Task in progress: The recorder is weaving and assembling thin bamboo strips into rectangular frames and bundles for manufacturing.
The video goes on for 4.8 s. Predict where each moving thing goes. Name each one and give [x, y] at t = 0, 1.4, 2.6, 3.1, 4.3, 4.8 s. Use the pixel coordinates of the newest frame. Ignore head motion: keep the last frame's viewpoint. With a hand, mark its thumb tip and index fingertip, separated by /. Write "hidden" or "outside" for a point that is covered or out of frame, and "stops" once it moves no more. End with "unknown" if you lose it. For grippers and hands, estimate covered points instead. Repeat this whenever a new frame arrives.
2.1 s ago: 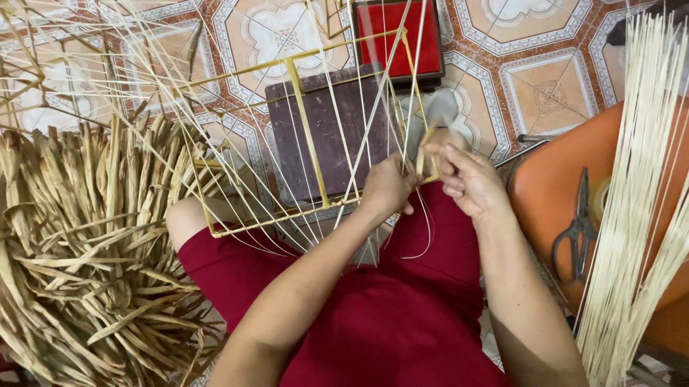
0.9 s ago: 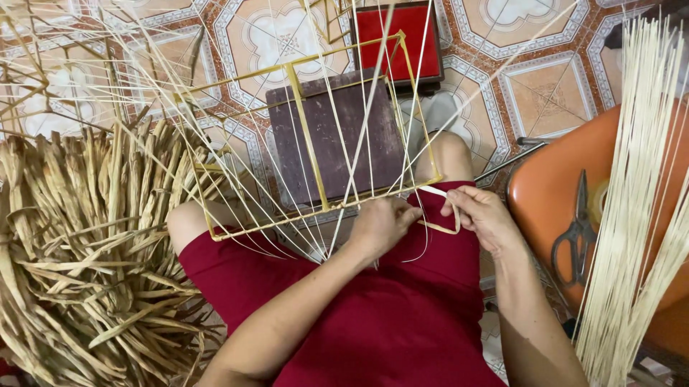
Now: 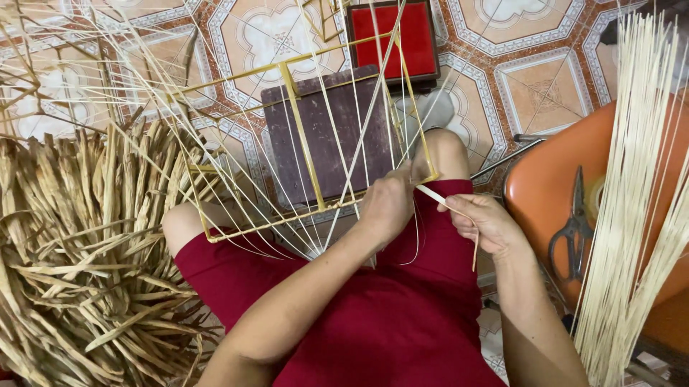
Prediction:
flat tan binding strip: [458, 212] [411, 147] [410, 142] [414, 142] [417, 184] [469, 191]
single thin bamboo strip: hidden hidden [462, 101] [444, 92] [435, 88] [407, 89]
left hand: [406, 181]/[405, 165] [413, 179]/[410, 181] [416, 170]/[411, 172] [417, 172]/[413, 174] [414, 167]/[418, 175] [417, 162]/[416, 150]
right hand: [450, 199]/[444, 210] [669, 225]/[670, 223] [466, 93]/[470, 86] [440, 131]/[437, 127] [414, 185]/[410, 177] [450, 167]/[446, 178]

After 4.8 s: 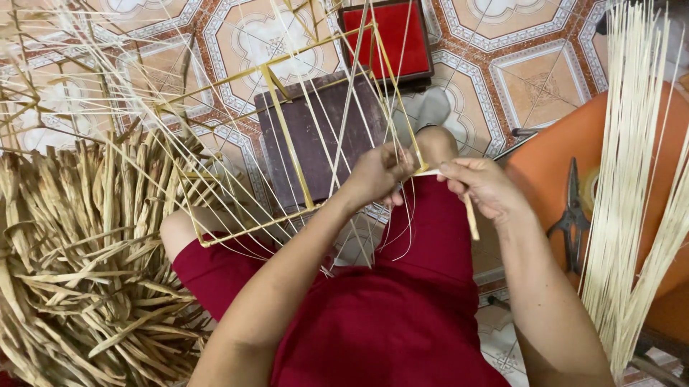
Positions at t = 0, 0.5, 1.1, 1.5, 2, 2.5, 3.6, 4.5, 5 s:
yellow rectangular frame with bamboo strips: [289, 135] [286, 135] [286, 136] [285, 138] [284, 146] [288, 147] [284, 151] [286, 148] [291, 152]
flat tan binding strip: [463, 190] [438, 159] [458, 185] [444, 173] [416, 156] [415, 184] [418, 157] [454, 162] [464, 172]
single thin bamboo strip: [396, 91] [462, 89] hidden hidden hidden hidden hidden hidden hidden
left hand: [409, 163]/[408, 152] [411, 173]/[406, 174] [415, 165]/[416, 165] [415, 181]/[411, 154] [399, 181]/[402, 167] [414, 171]/[407, 185] [405, 169]/[405, 179] [408, 155]/[404, 154] [426, 170]/[424, 160]
right hand: [443, 167]/[441, 179] [451, 152]/[441, 153] [445, 170]/[443, 178] [428, 154]/[423, 160] [412, 144]/[407, 152] [416, 194]/[410, 193] [440, 142]/[433, 141] [448, 170]/[449, 169] [459, 177]/[456, 170]

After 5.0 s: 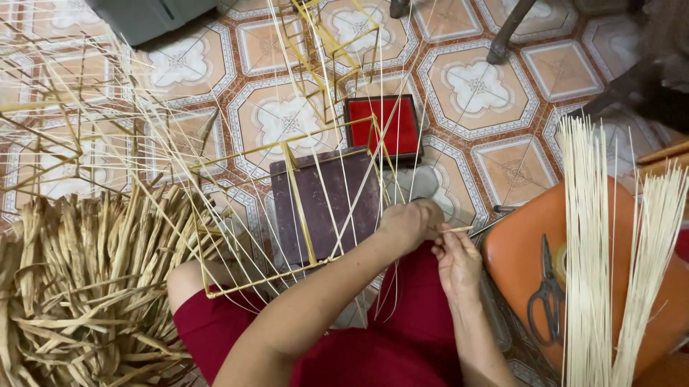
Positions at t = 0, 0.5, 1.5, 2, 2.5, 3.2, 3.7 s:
yellow rectangular frame with bamboo strips: [297, 204] [296, 203] [295, 199] [293, 199] [295, 198] [305, 201] [312, 196]
flat tan binding strip: [454, 230] hidden hidden hidden [435, 220] [442, 218] [442, 218]
left hand: [420, 227]/[417, 217] [419, 230]/[413, 212] [423, 228]/[416, 203] [422, 225]/[426, 196] [416, 228]/[412, 227] [370, 246]/[372, 228] [255, 257]/[236, 243]
right hand: [450, 235]/[446, 229] [407, 248]/[413, 243] [410, 238]/[419, 239] [418, 231]/[417, 228] [442, 216]/[437, 216] [454, 228]/[460, 211] [462, 239]/[461, 225]

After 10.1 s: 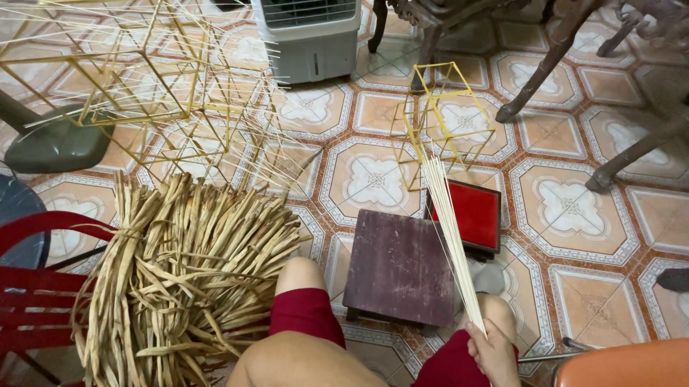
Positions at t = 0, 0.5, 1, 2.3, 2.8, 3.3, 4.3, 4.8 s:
bundle of thin bamboo strips: [458, 256] [456, 251] [458, 258] [409, 201] [425, 180] [389, 170] [212, 98] [431, 226]
thin curved bamboo strand: hidden hidden hidden hidden hidden [423, 296] [555, 377] [457, 284]
right hand: [470, 324]/[466, 330] [469, 323]/[466, 333] [467, 323]/[465, 333] [422, 273]/[413, 272] [397, 257]/[401, 263] [406, 282]/[413, 265] [554, 366]/[534, 356] [532, 302]/[511, 293]

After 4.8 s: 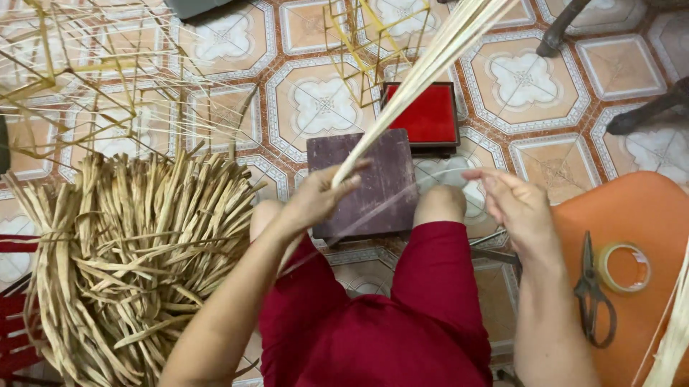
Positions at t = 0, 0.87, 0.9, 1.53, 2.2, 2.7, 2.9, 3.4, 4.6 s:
bundle of thin bamboo strips: [371, 134] [294, 151] [303, 153] [371, 166] [296, 171] [299, 193] [300, 200] [312, 210] [336, 174]
black scissors: [589, 286] [589, 286] [589, 286] [589, 286] [585, 287] [401, 241] [368, 234] [357, 236] [595, 278]
thin curved bamboo strand: [415, 185] [322, 205] [330, 202] [375, 220] [322, 204] [314, 223] [313, 230] [308, 241] [320, 268]
left hand: [355, 181]/[367, 167] [323, 216]/[335, 218] [330, 217]/[341, 218] [361, 240]/[367, 244] [298, 230]/[305, 233] [292, 248]/[299, 251] [293, 253]/[299, 257] [299, 259]/[298, 267] [335, 227]/[345, 223]
right hand: [487, 178]/[468, 176] [565, 197]/[563, 184] [547, 202]/[543, 190] [479, 213]/[479, 200] [578, 310]/[596, 299] [412, 249]/[401, 245] [363, 228]/[362, 234] [351, 236]/[353, 239] [476, 225]/[473, 210]

